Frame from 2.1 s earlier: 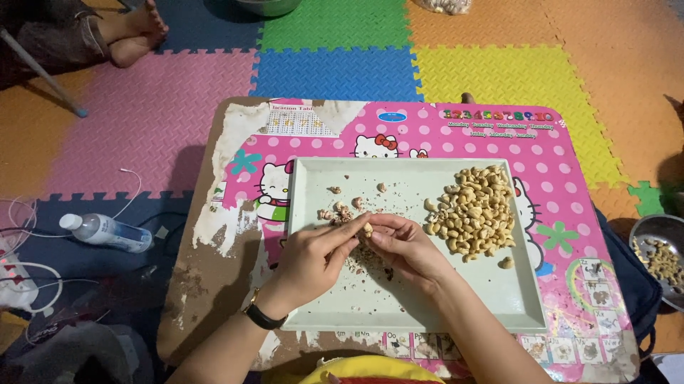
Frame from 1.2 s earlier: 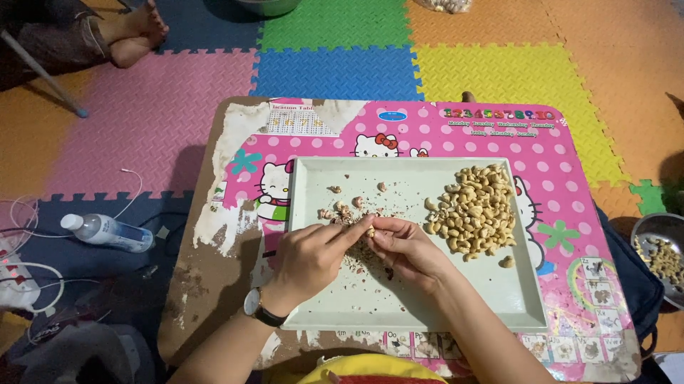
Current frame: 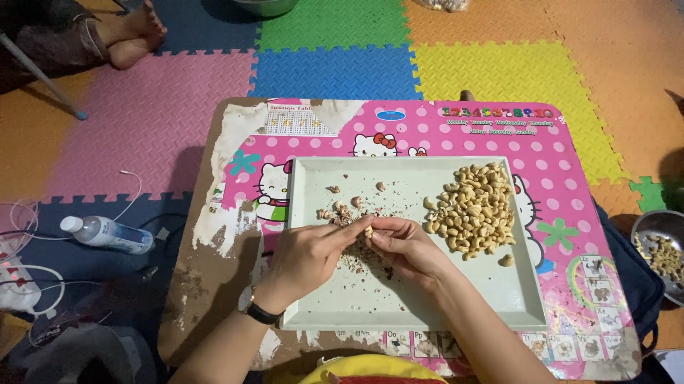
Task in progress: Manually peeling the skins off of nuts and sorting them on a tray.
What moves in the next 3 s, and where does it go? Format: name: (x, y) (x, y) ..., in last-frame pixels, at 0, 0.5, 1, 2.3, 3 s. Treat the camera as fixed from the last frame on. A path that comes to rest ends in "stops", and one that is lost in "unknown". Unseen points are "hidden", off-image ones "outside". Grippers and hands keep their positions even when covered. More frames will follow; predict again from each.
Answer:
small dark-handled peeling knife: hidden (356, 231) (317, 240) (316, 240) (354, 230)

